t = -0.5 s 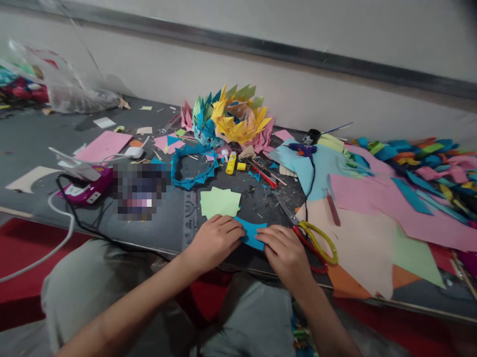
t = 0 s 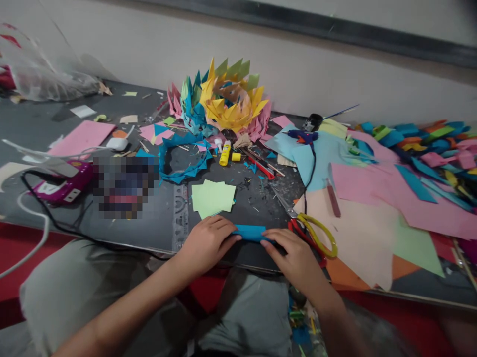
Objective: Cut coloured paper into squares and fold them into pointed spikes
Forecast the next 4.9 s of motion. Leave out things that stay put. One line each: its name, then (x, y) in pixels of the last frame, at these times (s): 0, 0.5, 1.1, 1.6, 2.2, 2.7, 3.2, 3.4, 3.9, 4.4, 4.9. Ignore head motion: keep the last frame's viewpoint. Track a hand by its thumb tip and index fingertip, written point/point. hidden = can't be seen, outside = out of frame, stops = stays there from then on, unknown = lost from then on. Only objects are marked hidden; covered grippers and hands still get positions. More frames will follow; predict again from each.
left hand: (239, 237)/(238, 237) (236, 227)/(238, 229) (235, 227)/(239, 229) (234, 240)/(238, 229) (231, 236)/(239, 228) (233, 229)/(244, 231) (238, 222)/(238, 222) (239, 221)/(233, 222) (241, 224)/(242, 221) (243, 230)/(246, 226) (243, 232)/(246, 228)
right hand: (265, 240)/(261, 240) (260, 229)/(265, 237) (260, 230)/(265, 234) (249, 237)/(257, 226) (265, 235)/(259, 236) (254, 232)/(256, 237) (254, 225)/(257, 228) (255, 221)/(254, 219) (255, 228)/(246, 220) (255, 229)/(245, 224) (255, 230)/(244, 226)

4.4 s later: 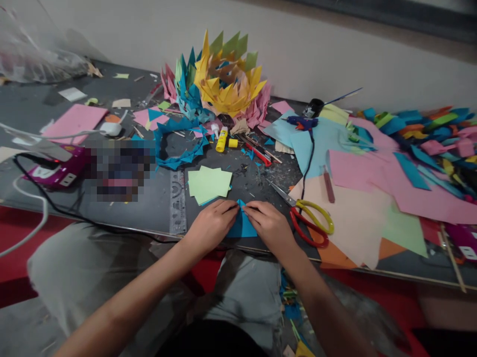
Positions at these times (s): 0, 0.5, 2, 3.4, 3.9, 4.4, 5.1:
left hand: (237, 215)/(240, 211) (237, 216)/(241, 213) (230, 241)/(234, 218) (237, 207)/(233, 210) (240, 216)/(236, 216) (243, 222)/(244, 220) (242, 223)/(244, 220)
right hand: (249, 214)/(239, 209) (249, 214)/(239, 211) (245, 213)/(238, 200) (251, 214)/(253, 218) (254, 212)/(250, 213) (258, 219)/(247, 214) (257, 221)/(246, 216)

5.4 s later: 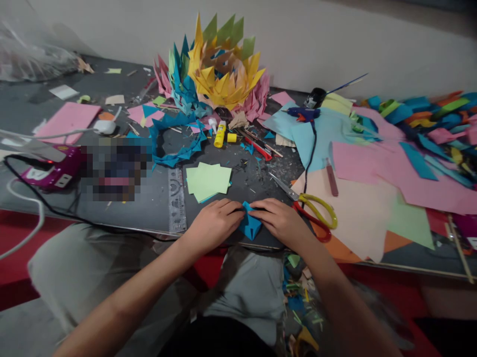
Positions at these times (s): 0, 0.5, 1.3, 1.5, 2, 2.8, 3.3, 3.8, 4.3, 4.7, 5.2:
left hand: (242, 219)/(244, 216) (246, 219)/(246, 214) (242, 241)/(244, 220) (237, 244)/(241, 225) (245, 209)/(248, 206) (234, 208)/(236, 209) (234, 209)/(234, 210) (232, 211)/(236, 214) (237, 212)/(232, 211) (236, 208)/(232, 209) (233, 208)/(235, 209)
right hand: (257, 216)/(247, 213) (258, 216)/(248, 214) (256, 208)/(243, 203) (256, 208)/(243, 203) (260, 228)/(263, 218) (259, 204)/(253, 197) (246, 210)/(239, 206) (249, 213)/(242, 210) (248, 211)/(242, 203) (245, 207)/(242, 201) (246, 207)/(241, 206)

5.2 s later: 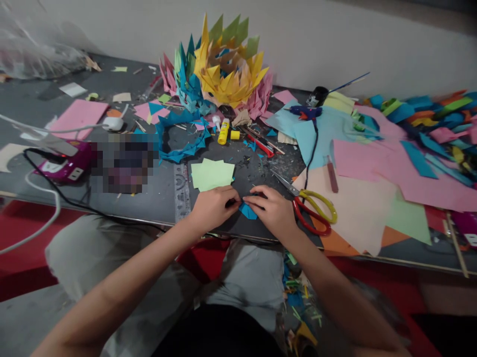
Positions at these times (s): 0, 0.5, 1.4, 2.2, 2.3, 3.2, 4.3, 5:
blue paper square: (249, 209) (250, 209) (247, 207) (253, 197) (251, 197) stops
left hand: (235, 202)/(237, 203) (236, 203)/(236, 205) (232, 211)/(239, 205) (246, 211)/(242, 207) (246, 211)/(242, 206) (242, 206)/(244, 207) (244, 225)/(245, 210) (247, 227)/(246, 206)
right hand: (248, 201)/(243, 200) (251, 204)/(244, 203) (249, 206)/(245, 203) (261, 209)/(255, 205) (259, 206)/(256, 203) (248, 197)/(250, 200) (247, 196)/(251, 200) (248, 198)/(252, 194)

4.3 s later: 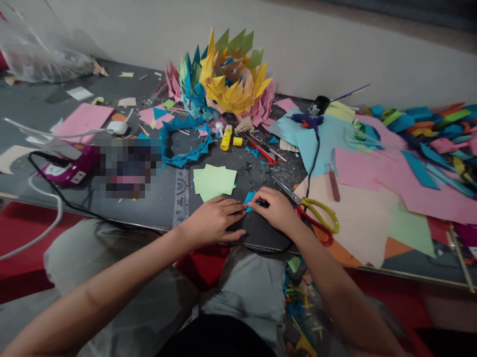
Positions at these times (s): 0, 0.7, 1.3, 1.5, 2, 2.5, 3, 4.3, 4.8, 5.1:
blue paper square: (250, 201) (252, 200) (253, 200) (251, 201) (245, 207) (247, 213) (252, 210) (248, 213) (250, 211) (250, 207)
left hand: (245, 233)/(246, 217) (248, 235)/(248, 214) (247, 220)/(248, 215) (246, 207)/(248, 205) (245, 205)/(245, 203) (247, 205)/(247, 200) (242, 210)/(246, 209) (235, 215)/(239, 214) (240, 221)/(239, 214) (245, 218)/(236, 214)
right hand: (249, 203)/(253, 207) (250, 205)/(254, 201) (265, 196)/(260, 198) (253, 206)/(252, 203) (253, 207)/(256, 207) (249, 202)/(244, 194) (252, 206)/(248, 205) (255, 213)/(245, 210) (262, 203)/(250, 203) (252, 221)/(246, 216)

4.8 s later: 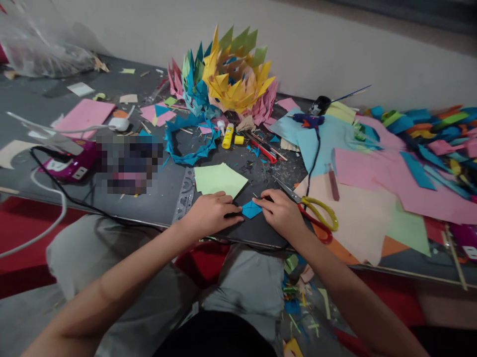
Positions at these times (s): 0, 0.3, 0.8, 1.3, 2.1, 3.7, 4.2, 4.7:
light green paper square: (223, 180) (223, 180) (223, 180) (223, 180) (223, 180) (223, 180) (228, 186) (238, 192)
left hand: (241, 219)/(240, 212) (246, 215)/(237, 212) (243, 213)/(246, 209) (241, 215)/(241, 217) (245, 227)/(241, 221) (234, 196)/(235, 183) (228, 193)/(235, 190) (232, 195)/(241, 195)
right hand: (262, 201)/(251, 201) (253, 218)/(247, 214) (251, 209)/(249, 211) stops

